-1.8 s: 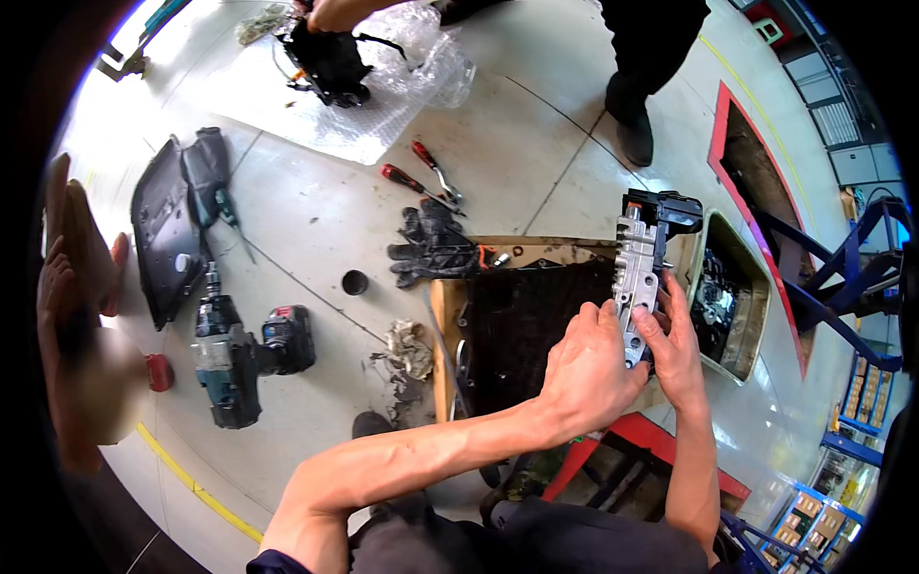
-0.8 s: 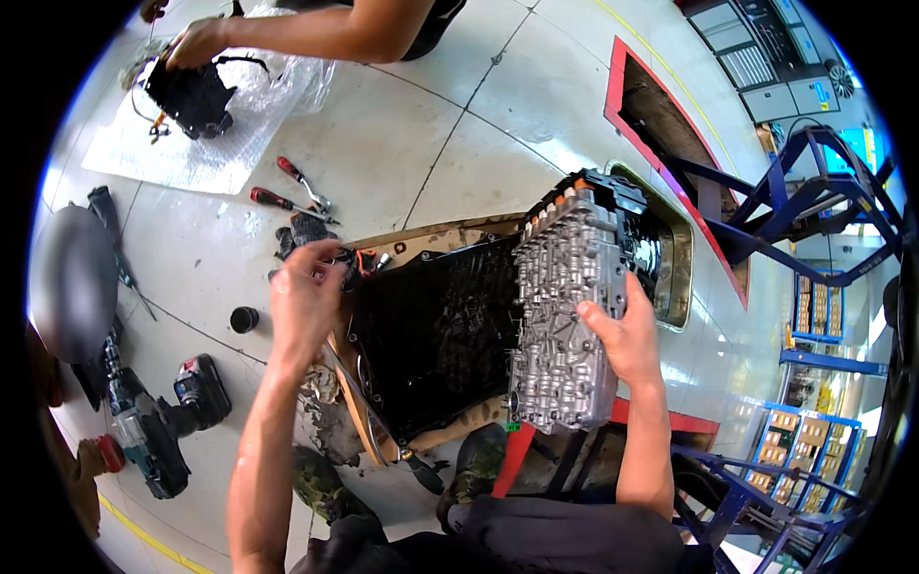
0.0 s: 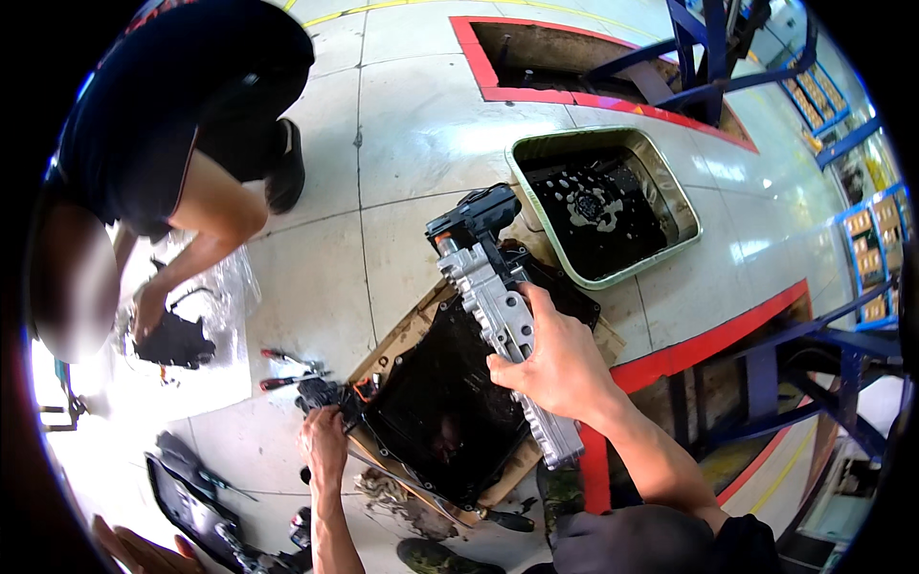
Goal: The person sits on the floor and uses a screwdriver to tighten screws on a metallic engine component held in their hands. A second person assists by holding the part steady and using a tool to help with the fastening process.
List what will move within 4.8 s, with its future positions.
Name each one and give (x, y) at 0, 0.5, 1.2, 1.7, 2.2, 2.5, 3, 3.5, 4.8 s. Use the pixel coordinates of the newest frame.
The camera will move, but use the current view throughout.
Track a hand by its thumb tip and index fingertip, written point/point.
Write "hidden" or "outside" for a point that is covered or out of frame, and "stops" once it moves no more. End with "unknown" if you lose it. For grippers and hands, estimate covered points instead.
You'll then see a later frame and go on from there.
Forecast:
silver transmission valve body: (505, 321) (486, 303) (497, 317) (504, 312) (505, 313) (503, 316) (503, 319) (510, 314) (519, 322)
long dark bolt: hidden hidden (448, 294) (484, 285) (488, 282) (482, 286) (483, 280) (490, 273) (451, 294)
left hand: (337, 416)/(335, 409) (354, 377)/(334, 326) (452, 304)/(438, 292) (468, 302)/(465, 282) (467, 300)/(469, 281) (462, 307)/(464, 281) (462, 306)/(460, 286) (465, 300)/(467, 281) (421, 308)/(426, 294)
right hand: (495, 364)/(525, 293) (482, 370)/(519, 282) (485, 357)/(520, 267) (493, 351)/(525, 264) (493, 350)/(518, 263) (494, 347)/(502, 271) (494, 347)/(516, 247) (502, 345)/(527, 253) (511, 333)/(537, 245)

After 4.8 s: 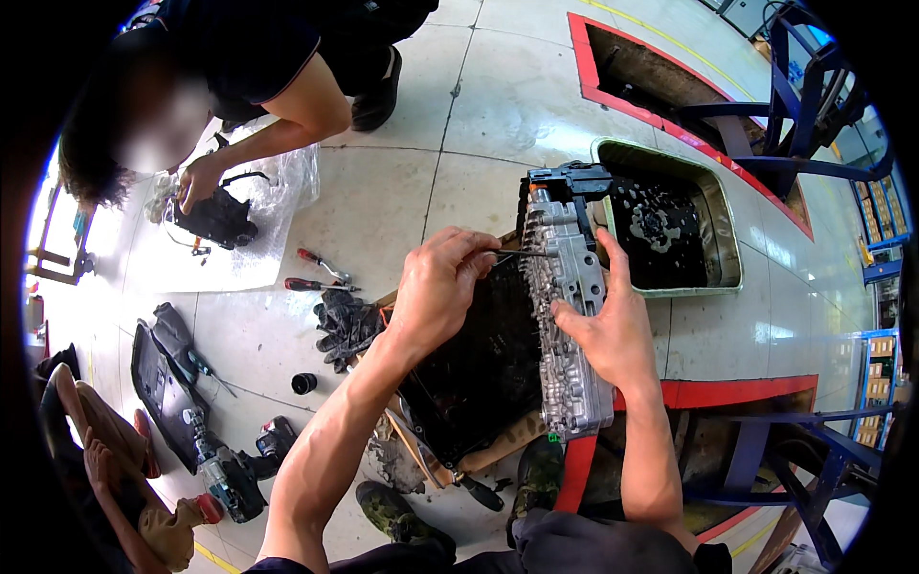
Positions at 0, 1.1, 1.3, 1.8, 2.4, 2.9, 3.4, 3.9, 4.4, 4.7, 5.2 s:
long dark bolt: hidden hidden hidden hidden hidden hidden hidden (410, 254) (533, 235) (534, 234) (532, 242)
left hand: (482, 256)/(490, 245) (518, 249)/(512, 248) (512, 246)/(512, 245) (512, 253)/(513, 256) (532, 272)/(524, 233) (373, 300)/(372, 299) (356, 304)/(365, 298) (406, 271)/(410, 251) (527, 235)/(528, 225) (529, 235)/(529, 222) (526, 246)/(525, 231)
right hand: (559, 305)/(604, 236) (539, 311)/(602, 240) (534, 313)/(594, 246) (541, 309)/(599, 240) (563, 310)/(609, 242) (574, 292)/(611, 229) (572, 295)/(618, 228) (585, 301)/(627, 239) stops

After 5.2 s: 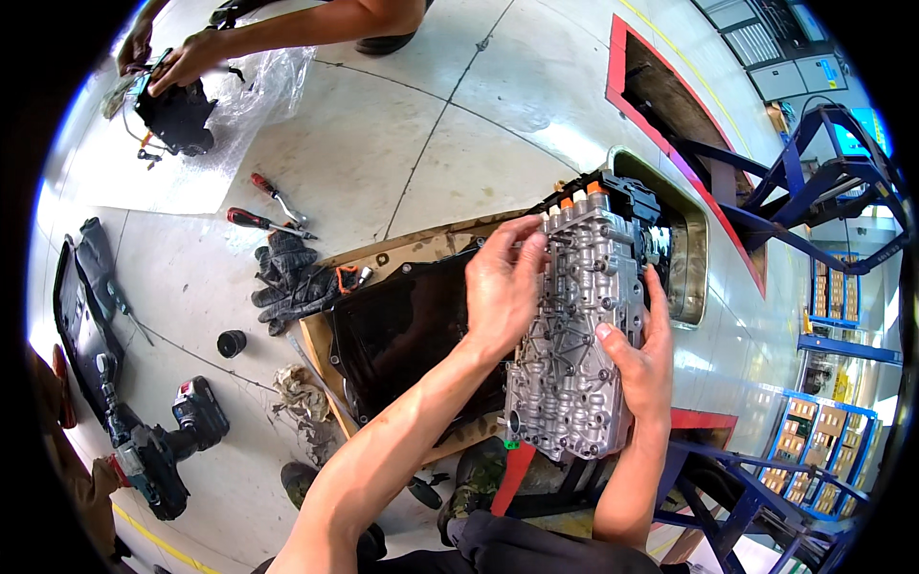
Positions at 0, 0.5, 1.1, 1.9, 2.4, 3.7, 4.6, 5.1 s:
long dark bolt: (547, 237) (558, 232) (567, 237) (567, 237) (566, 236) hidden hidden hidden
left hand: (540, 241)/(540, 222) (550, 232)/(544, 236) (571, 240)/(555, 232) (562, 242)/(552, 225) (561, 239)/(550, 224) (544, 240)/(539, 231) (270, 267)/(262, 263) (311, 204)/(312, 199)
right hand: (601, 327)/(646, 270) (601, 325)/(644, 268) (603, 320)/(644, 266) (601, 319)/(645, 263) (599, 319)/(644, 264) (576, 327)/(632, 265) (593, 305)/(633, 253) (614, 312)/(647, 260)

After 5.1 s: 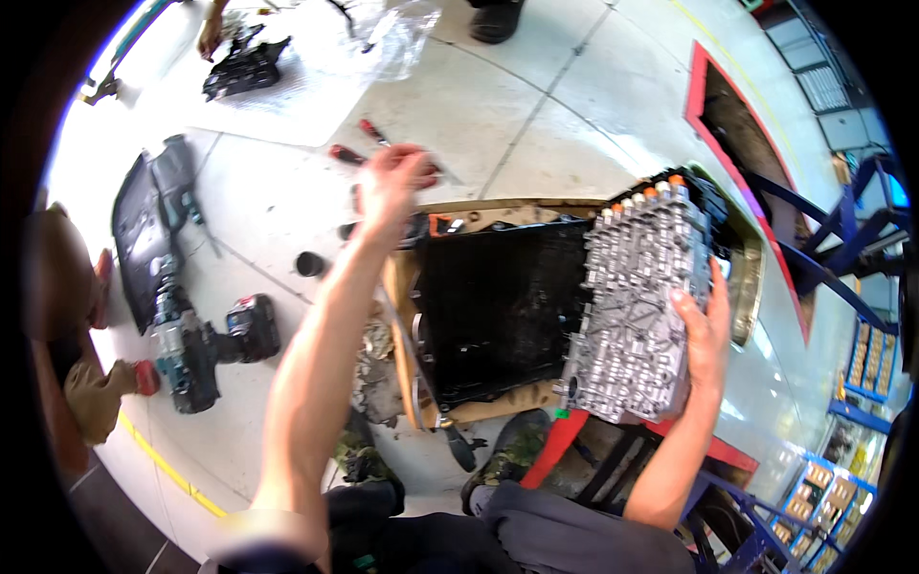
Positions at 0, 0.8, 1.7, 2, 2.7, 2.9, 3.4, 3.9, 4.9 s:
long dark bolt: hidden (430, 200) (633, 243) (632, 241) (653, 255) (647, 250) (605, 240) (578, 248) (578, 304)
left hand: (422, 152)/(421, 151) (432, 188)/(436, 185) (619, 232)/(617, 226) (618, 231)/(616, 224) (648, 262)/(651, 247) (638, 254)/(641, 240) (586, 241)/(586, 231) (565, 251)/(561, 240) (563, 308)/(562, 297)

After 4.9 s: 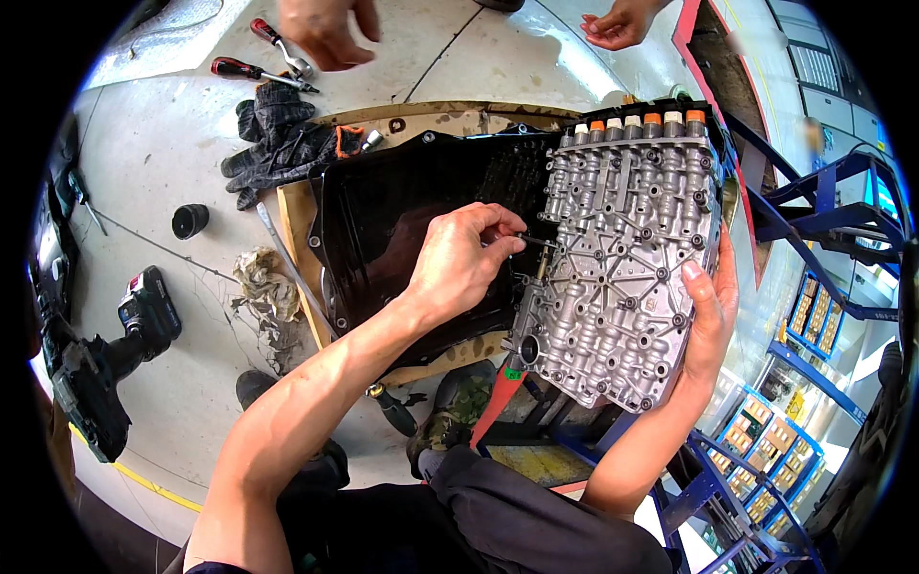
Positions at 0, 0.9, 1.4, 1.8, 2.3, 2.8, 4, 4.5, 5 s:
silver transmission valve body: (625, 258) (624, 258) (620, 257) (638, 261) (613, 260) (604, 251) (640, 267) stops
long dark bolt: (538, 241) (552, 246) (551, 239) hidden hidden hidden (568, 236) (565, 242) (559, 241)
left hand: (519, 246)/(516, 231) (539, 254)/(543, 236) (545, 237)/(538, 233) (544, 240)/(532, 233) (495, 229)/(474, 168) (762, 193)/(796, 155) (558, 249)/(545, 240) (568, 242)/(537, 252) (555, 236)/(532, 247)
right hand: (690, 264)/(708, 220) (690, 261)/(709, 219) (688, 257)/(709, 214) (676, 260)/(709, 221) (589, 215)/(682, 189) (618, 200)/(680, 167) (690, 268)/(708, 223) (694, 261)/(713, 218) (697, 261)/(706, 215)

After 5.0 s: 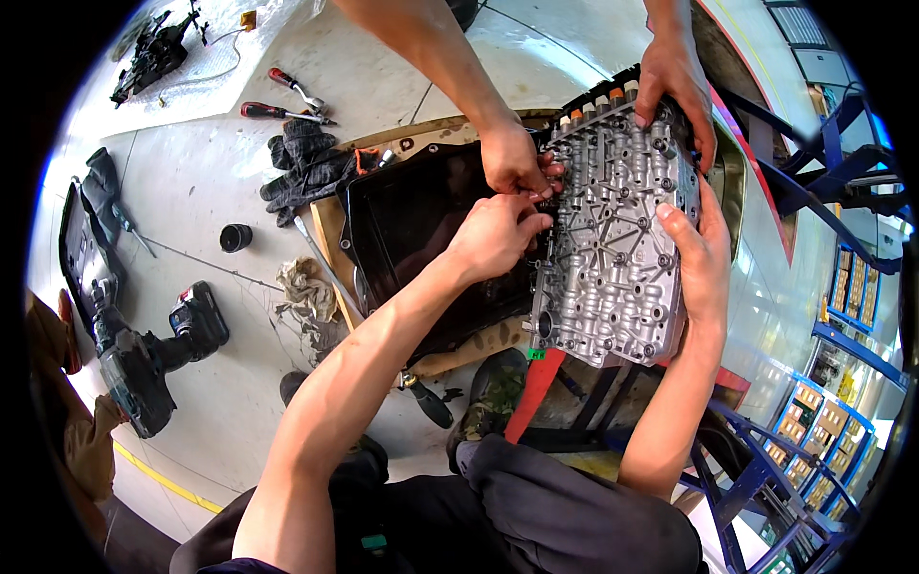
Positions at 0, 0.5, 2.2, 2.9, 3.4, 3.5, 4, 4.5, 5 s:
silver transmission valve body: (615, 227) (615, 227) (620, 226) (607, 226) (613, 229) (615, 231) (619, 227) (632, 232) (620, 232)
long dark bolt: (551, 222) (552, 241) (578, 242) hidden hidden hidden hidden hidden hidden
left hand: (545, 218)/(529, 232) (539, 240)/(532, 235) (569, 247)/(562, 236) (530, 220)/(523, 211) (324, 155)/(326, 154) (327, 156)/(329, 154) (326, 186)/(344, 159) (560, 153)/(551, 138) (566, 159)/(556, 148)
right hand: (666, 202)/(674, 164) (668, 201)/(673, 165) (668, 198)/(671, 160) (670, 201)/(680, 167) (663, 198)/(672, 163) (666, 198)/(674, 162) (662, 201)/(666, 169) (644, 269)/(657, 219) (647, 272)/(650, 229)

